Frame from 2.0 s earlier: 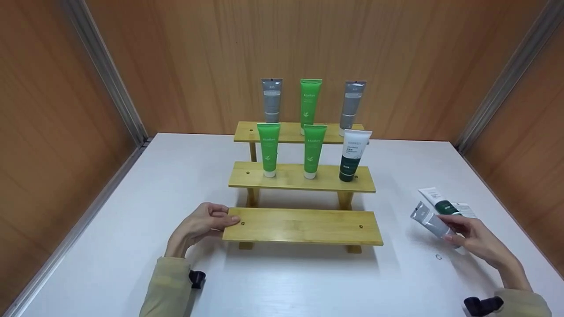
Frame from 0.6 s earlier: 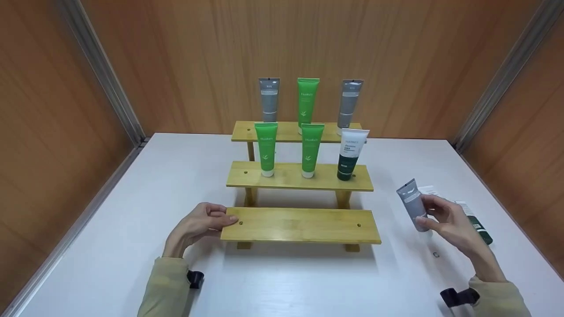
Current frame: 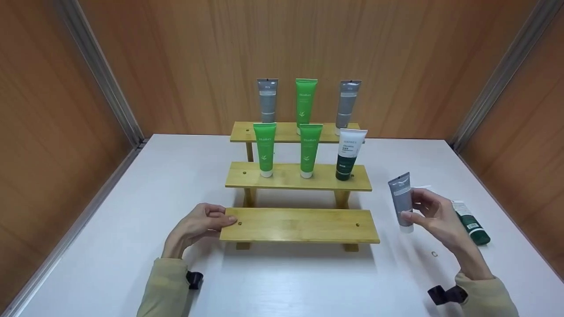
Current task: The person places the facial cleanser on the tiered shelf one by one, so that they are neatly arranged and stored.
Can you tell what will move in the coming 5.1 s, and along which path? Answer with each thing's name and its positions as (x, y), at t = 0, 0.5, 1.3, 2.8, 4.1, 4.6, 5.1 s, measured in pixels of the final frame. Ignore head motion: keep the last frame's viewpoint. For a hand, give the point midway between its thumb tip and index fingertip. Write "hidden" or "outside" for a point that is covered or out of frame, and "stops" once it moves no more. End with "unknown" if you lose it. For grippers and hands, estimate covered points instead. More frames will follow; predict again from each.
gray cleanser tube: (403, 203) (388, 199) (360, 197) (288, 197) (263, 200) stops
right hand: (398, 202) (383, 198) (354, 196) (284, 195) (259, 199) (258, 200) (277, 201)

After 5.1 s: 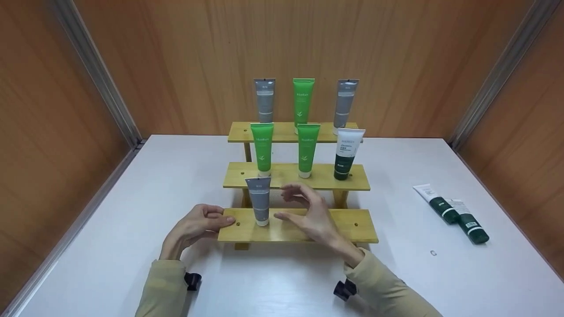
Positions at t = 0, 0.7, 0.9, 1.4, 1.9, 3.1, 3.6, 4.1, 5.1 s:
white and dark green cleanser tube: (436, 203) (436, 203) (436, 203) (436, 203) (436, 203) (438, 204) (435, 208) (430, 214) (426, 224)
right hand: (275, 201) (354, 196) (372, 196) (411, 199) (435, 199) (434, 212) (434, 216) (433, 220) (425, 221)

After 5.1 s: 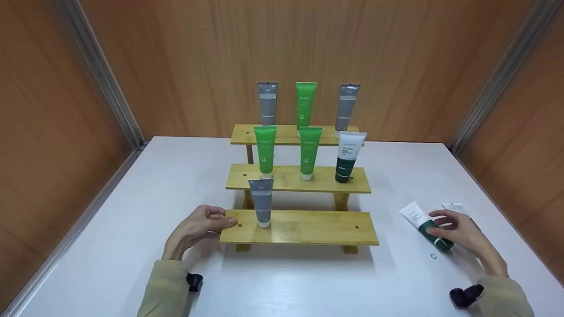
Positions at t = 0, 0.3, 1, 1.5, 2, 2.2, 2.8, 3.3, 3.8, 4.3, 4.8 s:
white and dark green cleanser tube: (426, 227) (427, 227) (427, 227) (427, 224) (428, 219) (427, 218) (418, 213) (406, 210) (392, 207) (372, 205) (354, 203)
right hand: (425, 224) (424, 224) (426, 224) (426, 222) (427, 218) (426, 217) (416, 213) (403, 209) (388, 206) (367, 204) (349, 202)

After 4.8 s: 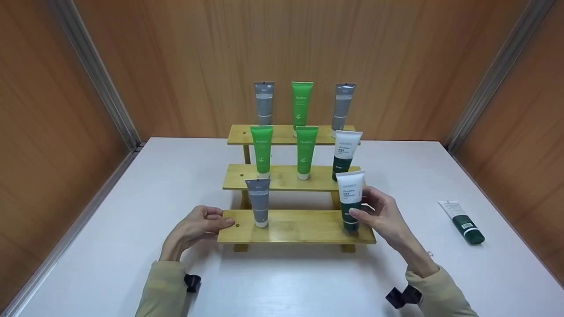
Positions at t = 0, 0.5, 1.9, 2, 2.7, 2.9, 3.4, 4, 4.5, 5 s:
white and dark green cleanser tube: (351, 202) (335, 200) (307, 202) stops
right hand: (346, 201) (331, 198) (303, 199) (303, 200) (301, 202) (303, 202) (321, 205) (371, 207) (413, 211) (432, 214)

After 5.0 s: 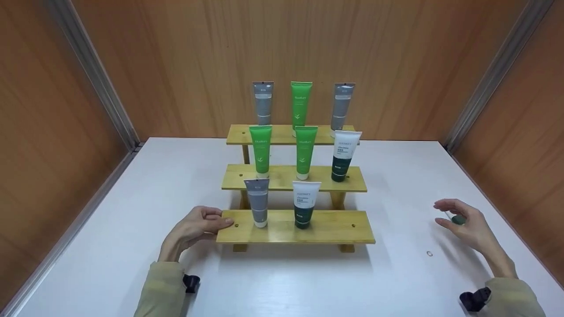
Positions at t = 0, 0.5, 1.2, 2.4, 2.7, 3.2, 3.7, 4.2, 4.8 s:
white and dark green cleanser tube: (459, 220) (461, 222) (453, 222) (439, 228) (438, 228) (431, 222) (423, 214) (416, 210) (408, 207)
right hand: (431, 213) (444, 221) (446, 221) (435, 226) (434, 226) (428, 220) (420, 212) (411, 209) (402, 207)

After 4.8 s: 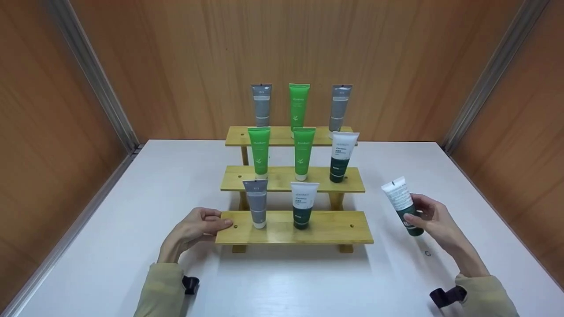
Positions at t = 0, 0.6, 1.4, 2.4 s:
white and dark green cleanser tube: (404, 207) (388, 206) (365, 204) (347, 207)
right hand: (400, 207) (383, 205) (360, 202) (342, 203)

